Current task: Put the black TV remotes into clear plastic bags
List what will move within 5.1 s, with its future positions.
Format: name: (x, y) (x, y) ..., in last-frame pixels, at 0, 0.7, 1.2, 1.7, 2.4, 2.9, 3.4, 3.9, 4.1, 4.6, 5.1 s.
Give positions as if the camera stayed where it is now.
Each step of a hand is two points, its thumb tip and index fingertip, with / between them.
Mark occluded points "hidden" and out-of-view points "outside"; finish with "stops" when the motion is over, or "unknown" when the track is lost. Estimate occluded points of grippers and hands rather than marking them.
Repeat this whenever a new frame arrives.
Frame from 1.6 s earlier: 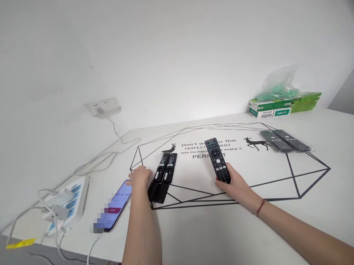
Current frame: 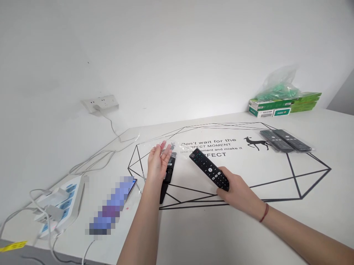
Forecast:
black TV remote: (210, 169) (209, 167) (205, 166) (198, 158) (205, 149) (199, 151) (210, 153) (253, 204) (231, 188) (227, 195) (223, 196)
clear plastic bag: (164, 146) (177, 139) (184, 149) (197, 156) (208, 155) (204, 160) (213, 168) (253, 195) (232, 178) (227, 187) (223, 189)
left hand: (160, 144)/(160, 147) (184, 146)/(182, 144) (191, 151)/(192, 149) (200, 153)/(205, 155) (217, 164)/(217, 164) (206, 155)/(209, 162) (214, 161)/(218, 169) (211, 161)/(221, 168) (218, 168)/(225, 165) (219, 163)/(220, 168) (213, 160)/(212, 159)
right hand: (222, 189)/(216, 179) (220, 190)/(215, 171) (213, 190)/(213, 165) (214, 177)/(216, 160) (218, 171)/(216, 163) (223, 177)/(213, 168) (227, 174)/(216, 172) (254, 162)/(249, 162) (242, 162)/(238, 163) (232, 159)/(228, 159) (228, 159)/(223, 159)

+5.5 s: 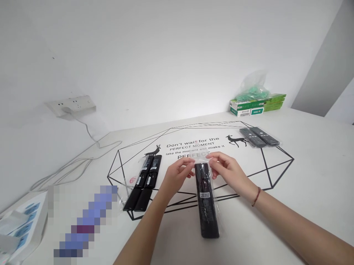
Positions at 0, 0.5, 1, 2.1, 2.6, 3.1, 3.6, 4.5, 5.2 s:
black TV remote: (206, 199) (206, 201) (206, 201) (207, 171) (200, 164) (193, 157) (194, 157) hidden (272, 132)
clear plastic bag: (206, 195) (206, 200) (206, 201) (207, 171) (200, 164) (193, 157) (194, 157) hidden (272, 132)
left hand: (195, 163)/(195, 164) (192, 165)/(193, 168) (197, 167)/(193, 170) (188, 157)/(192, 170) (198, 164)/(206, 169) (199, 163)/(201, 160) (203, 165)/(201, 158) (205, 174)/(206, 170) (205, 175)/(208, 175)
right hand: (209, 160)/(206, 160) (210, 164)/(208, 168) (204, 169)/(207, 171) (208, 168)/(207, 159) (215, 177)/(199, 175) (205, 166)/(204, 161) (205, 162)/(202, 164) unknown

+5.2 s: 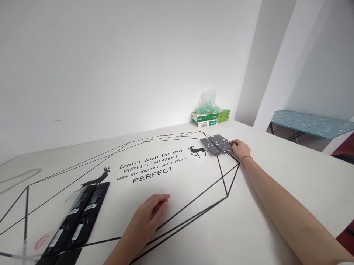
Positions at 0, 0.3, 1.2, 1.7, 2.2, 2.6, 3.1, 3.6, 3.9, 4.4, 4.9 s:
black TV remote: (88, 212) (88, 212) (88, 212) (112, 212) (145, 202) (145, 195) (141, 189) (150, 185) stops
black battery cover: (68, 255) (68, 255) outside outside (147, 255) (157, 233) (159, 224) (165, 198) (161, 201) (158, 201) (157, 200)
left hand: (165, 204)/(170, 200) (163, 201)/(169, 198) (61, 200)/(73, 190) (116, 207)/(117, 201) (152, 198)/(149, 194) (149, 191)/(142, 181) (146, 192)/(141, 186) (143, 181)/(158, 179) (144, 181)/(161, 182) (143, 179)/(160, 179) (143, 179)/(158, 179)
right hand: (231, 143)/(233, 141) (237, 142)/(236, 140) outside outside/(106, 259) outside/(149, 246) (160, 239)/(166, 231) (159, 228)/(161, 222) (160, 204)/(162, 192) (160, 212)/(158, 192) (161, 214)/(158, 194) (161, 213)/(157, 195)

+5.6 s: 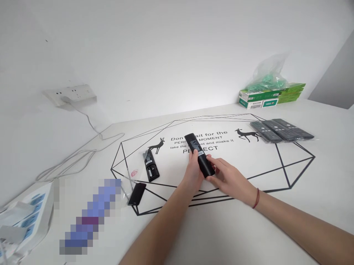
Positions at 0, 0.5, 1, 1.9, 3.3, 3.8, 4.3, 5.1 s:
black TV remote: (200, 155) (208, 151) (217, 152) (213, 154) (205, 162) (202, 165) (204, 163) (203, 162)
clear plastic bag: (134, 175) (134, 175) (134, 175) (136, 160) (161, 143) (160, 143) (160, 140) (168, 139)
left hand: (196, 148)/(202, 150) (211, 155)/(201, 147) (214, 156)/(211, 150) (134, 153)/(129, 147) (153, 141)/(149, 139) (157, 141)/(150, 141) (153, 140)/(146, 139) (170, 138)/(167, 136)
right hand: (209, 175)/(205, 159) (214, 169)/(208, 162) (213, 172)/(211, 157) (215, 174)/(214, 165) (216, 182)/(211, 172) (215, 187)/(208, 174) (216, 185)/(210, 173) (214, 183)/(208, 166)

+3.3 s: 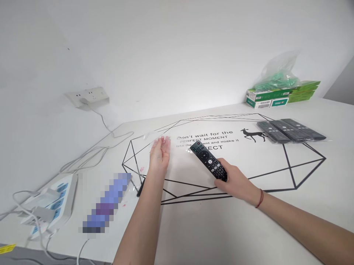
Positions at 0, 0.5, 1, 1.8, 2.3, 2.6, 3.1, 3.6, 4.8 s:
black TV remote: (209, 161) (206, 164) (208, 162) (207, 161) (207, 159) (207, 158) (201, 158) (201, 150) (208, 153)
clear plastic bag: (167, 142) (166, 142) (167, 140) (175, 139) (179, 141) (180, 140) (192, 146) (200, 147) (210, 158)
left hand: (160, 140)/(156, 139) (163, 140)/(158, 140) (160, 139)/(154, 138) (176, 138)/(173, 136) (194, 144)/(182, 137) (196, 144)/(190, 139) (195, 144)/(199, 145) (207, 150)/(208, 152) (220, 165)/(211, 154)
right hand: (219, 181)/(215, 171) (219, 185)/(212, 173) (219, 183)/(213, 172) (217, 181)/(211, 165) (213, 177)/(212, 162) (213, 176)/(211, 160) (213, 178)/(208, 159) (217, 165)/(212, 153) (219, 166)/(212, 158)

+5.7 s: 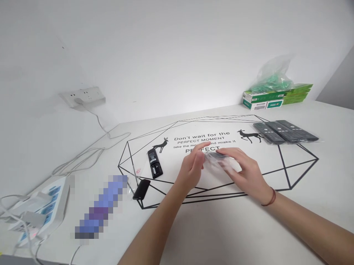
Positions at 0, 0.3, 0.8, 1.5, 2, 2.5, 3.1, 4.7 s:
black TV remote: (216, 157) (222, 177) (223, 188) (223, 188) (223, 190) (222, 189) (226, 161) (253, 132)
clear plastic bag: (217, 162) (223, 170) (223, 180) (223, 186) (223, 189) (222, 189) (226, 162) (253, 132)
left hand: (205, 151)/(211, 144) (221, 161)/(222, 149) (215, 154)/(220, 153) (213, 158)/(215, 161) (218, 160)/(210, 168) (217, 162)/(212, 154) (206, 147)/(219, 162) (250, 130)/(248, 127)
right hand: (223, 163)/(217, 153) (233, 155)/(227, 151) (228, 152)/(223, 157) (231, 153)/(224, 153) (233, 158)/(225, 167) (214, 176)/(214, 160) (228, 170)/(226, 174) unknown

